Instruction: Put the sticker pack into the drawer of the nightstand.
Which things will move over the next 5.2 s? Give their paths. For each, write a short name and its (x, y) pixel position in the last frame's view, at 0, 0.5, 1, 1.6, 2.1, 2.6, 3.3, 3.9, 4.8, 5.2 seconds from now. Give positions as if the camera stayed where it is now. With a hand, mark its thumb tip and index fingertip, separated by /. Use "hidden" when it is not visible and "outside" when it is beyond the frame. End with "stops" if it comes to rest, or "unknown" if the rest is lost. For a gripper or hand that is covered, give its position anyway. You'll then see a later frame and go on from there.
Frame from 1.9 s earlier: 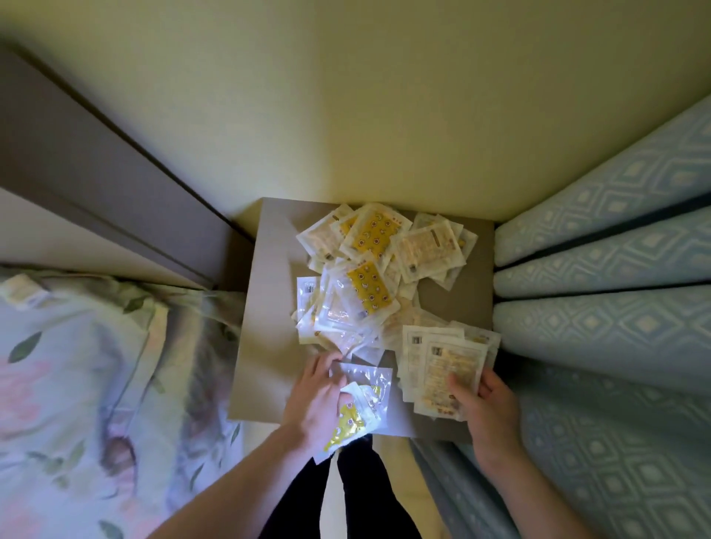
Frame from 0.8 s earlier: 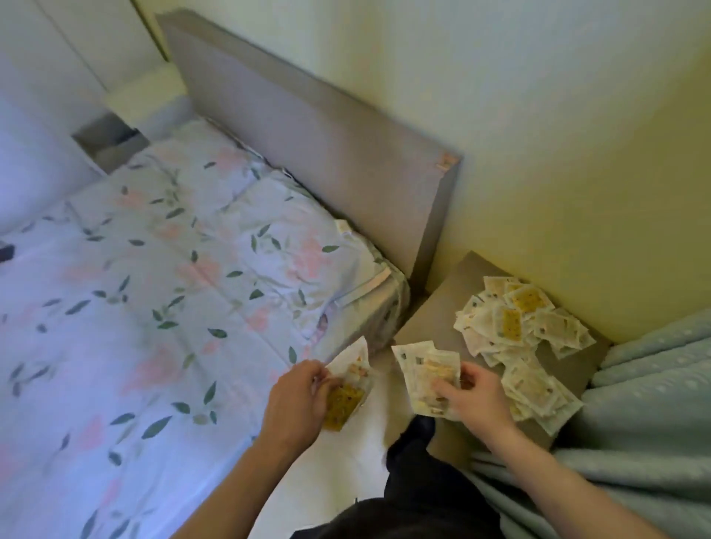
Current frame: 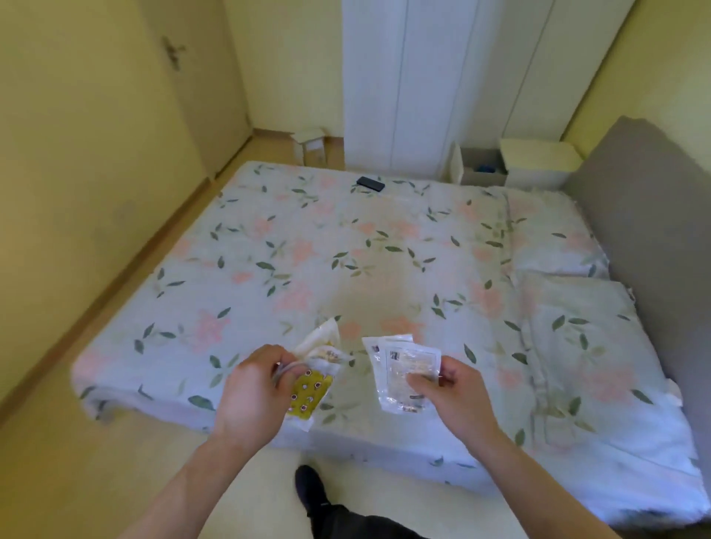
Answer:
yellow sticker packs: (313, 378) (48, 341) outside outside outside (7, 89) (117, 45) (175, 25) (275, 22) (317, 26)
white and beige sticker packs: (402, 373) (153, 283) outside outside outside (50, 100) (154, 52) (200, 39) (286, 34) (321, 35)
left hand: (296, 366)/(289, 378) (27, 332)/(16, 339) outside outside outside (5, 86)/outside (116, 40)/(112, 40) (175, 22)/(172, 22) (278, 19)/(274, 19) (321, 23)/(318, 23)
right hand: (411, 383)/(410, 368) (164, 284)/(155, 274) outside outside outside (48, 102)/(54, 97) (153, 53)/(157, 49) (198, 41)/(202, 38) (286, 33)/(290, 32) (320, 34)/(323, 35)

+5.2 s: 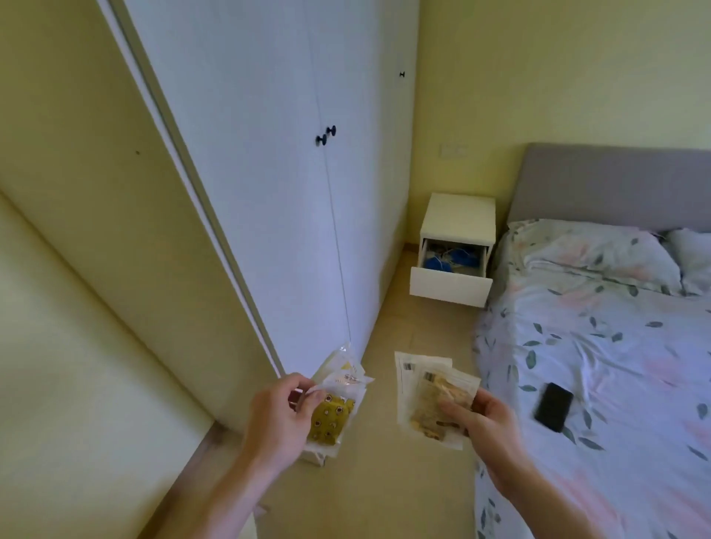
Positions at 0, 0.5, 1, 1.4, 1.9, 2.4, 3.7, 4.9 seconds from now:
yellow sticker packs: (336, 408) (427, 270) (432, 219) (427, 201) (425, 195) (430, 203) (429, 243) (423, 247)
white and beige sticker packs: (435, 400) (503, 302) (504, 246) (503, 232) (495, 227) (475, 244) (458, 289) (461, 287)
left hand: (321, 389)/(318, 401) (419, 259)/(415, 265) (425, 212)/(422, 216) (423, 197)/(420, 201) (421, 192)/(419, 194) (426, 201)/(424, 202) (424, 243)/(424, 242) (417, 246)/(417, 248)
right hand: (441, 402)/(439, 390) (508, 287)/(510, 281) (512, 224)/(512, 221) (506, 210)/(506, 208) (496, 204)/(497, 204) (477, 220)/(478, 221) (462, 268)/(464, 270) (433, 261)/(435, 264)

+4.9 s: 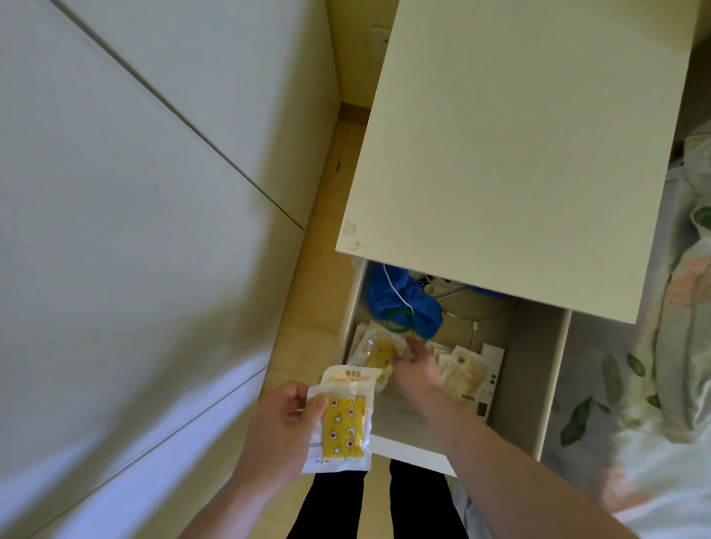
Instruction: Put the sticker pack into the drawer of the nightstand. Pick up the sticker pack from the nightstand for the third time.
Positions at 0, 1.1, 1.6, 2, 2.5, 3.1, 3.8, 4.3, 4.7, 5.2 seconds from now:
yellow sticker packs: (343, 422) (373, 406) (368, 361) (380, 370) (380, 370) hidden hidden hidden hidden hidden
left hand: (323, 394)/(323, 408) (350, 383)/(358, 390) (319, 373)/(338, 363) (326, 385)/(347, 371) outside unknown
right hand: (393, 354)/(402, 337) (390, 408)/(383, 406) (380, 376)/(383, 362) (403, 414)/(415, 368) outside unknown

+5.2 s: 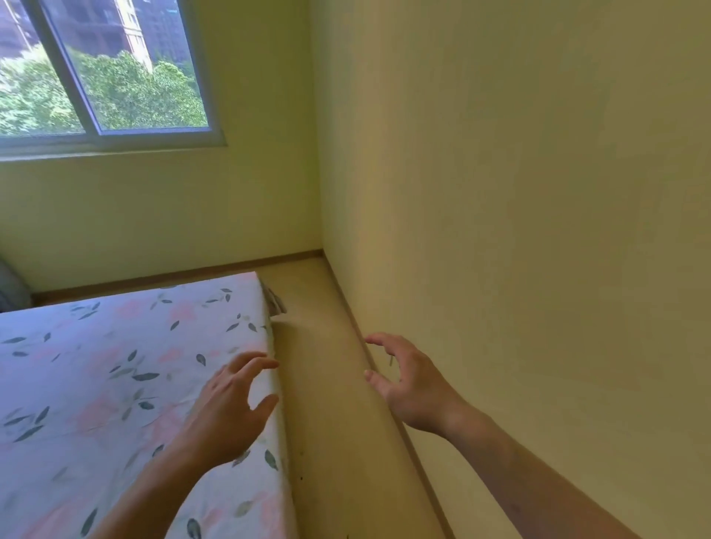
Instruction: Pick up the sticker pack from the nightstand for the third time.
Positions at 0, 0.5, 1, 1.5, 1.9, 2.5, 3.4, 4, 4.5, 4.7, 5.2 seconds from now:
left hand: (280, 392)/(278, 361) (260, 278)/(257, 265) (259, 216)/(254, 207) (239, 188)/(232, 183) (214, 174)/(207, 170) (190, 152)/(182, 149) (104, 147)/(92, 144) (4, 139)/outside outside outside outside
right hand: (364, 369)/(362, 334) (315, 259)/(310, 240) (295, 204)/(291, 192) (269, 169)/(262, 162) (239, 155)/(231, 149) (206, 137)/(198, 133) (115, 133)/(102, 129) (21, 131)/(5, 127) outside outside outside

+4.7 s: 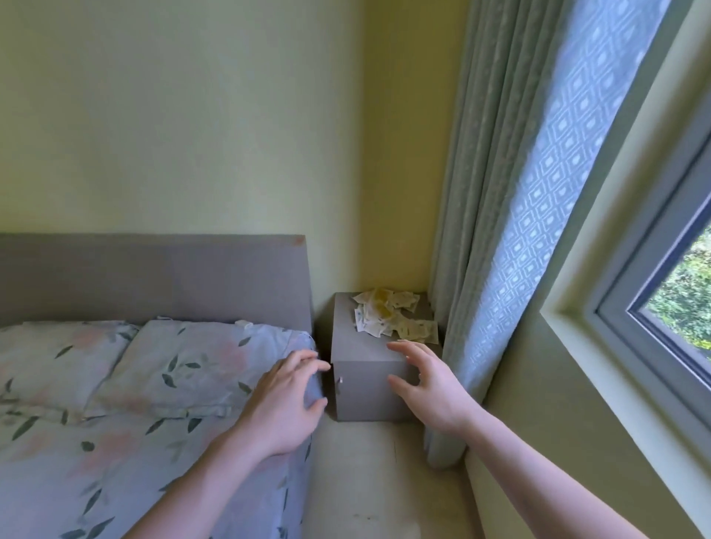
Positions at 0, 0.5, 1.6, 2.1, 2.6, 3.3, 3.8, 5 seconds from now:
white and beige sticker packs: hidden (414, 330) (414, 330) (412, 330) (421, 327) (415, 333) (413, 330) (408, 300)
left hand: (324, 394)/(329, 363) (347, 308)/(349, 293) (378, 295)/(370, 295) (385, 308)/(365, 311) (372, 303)/(372, 305) (376, 315)/(374, 315) (377, 316)/(374, 318) (373, 296)/(370, 298)
right hand: (391, 377)/(388, 344) (397, 316)/(400, 301) (412, 304)/(418, 302) (408, 325)/(422, 323) (419, 323)/(422, 323) (415, 329)/(418, 327) (412, 328)/(413, 325) (407, 297)/(411, 296)

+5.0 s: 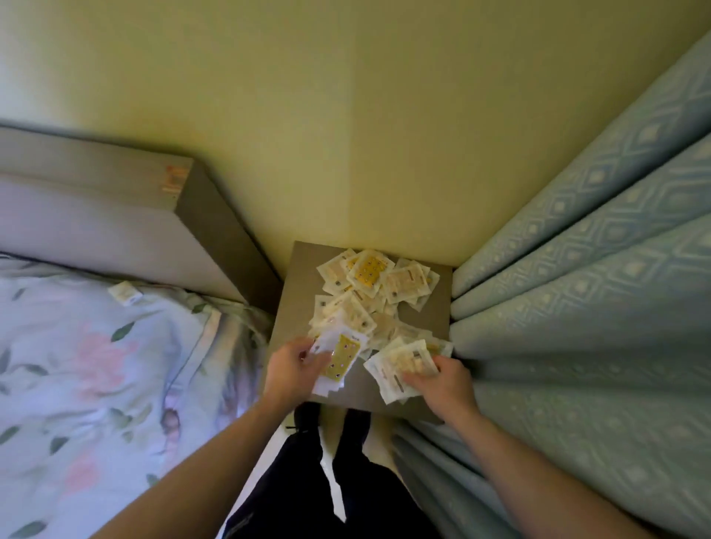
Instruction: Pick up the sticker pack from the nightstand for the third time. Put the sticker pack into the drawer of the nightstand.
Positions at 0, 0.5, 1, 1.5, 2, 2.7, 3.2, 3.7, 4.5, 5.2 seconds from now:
yellow sticker packs: (338, 356) (178, 525) outside hidden hidden hidden hidden hidden hidden hidden
white and beige sticker packs: (401, 368) (269, 466) outside hidden hidden hidden hidden hidden hidden hidden
left hand: (326, 356)/(317, 367) (177, 518)/outside outside unknown
right hand: (398, 374)/(408, 366) (269, 477)/(269, 464) outside unknown

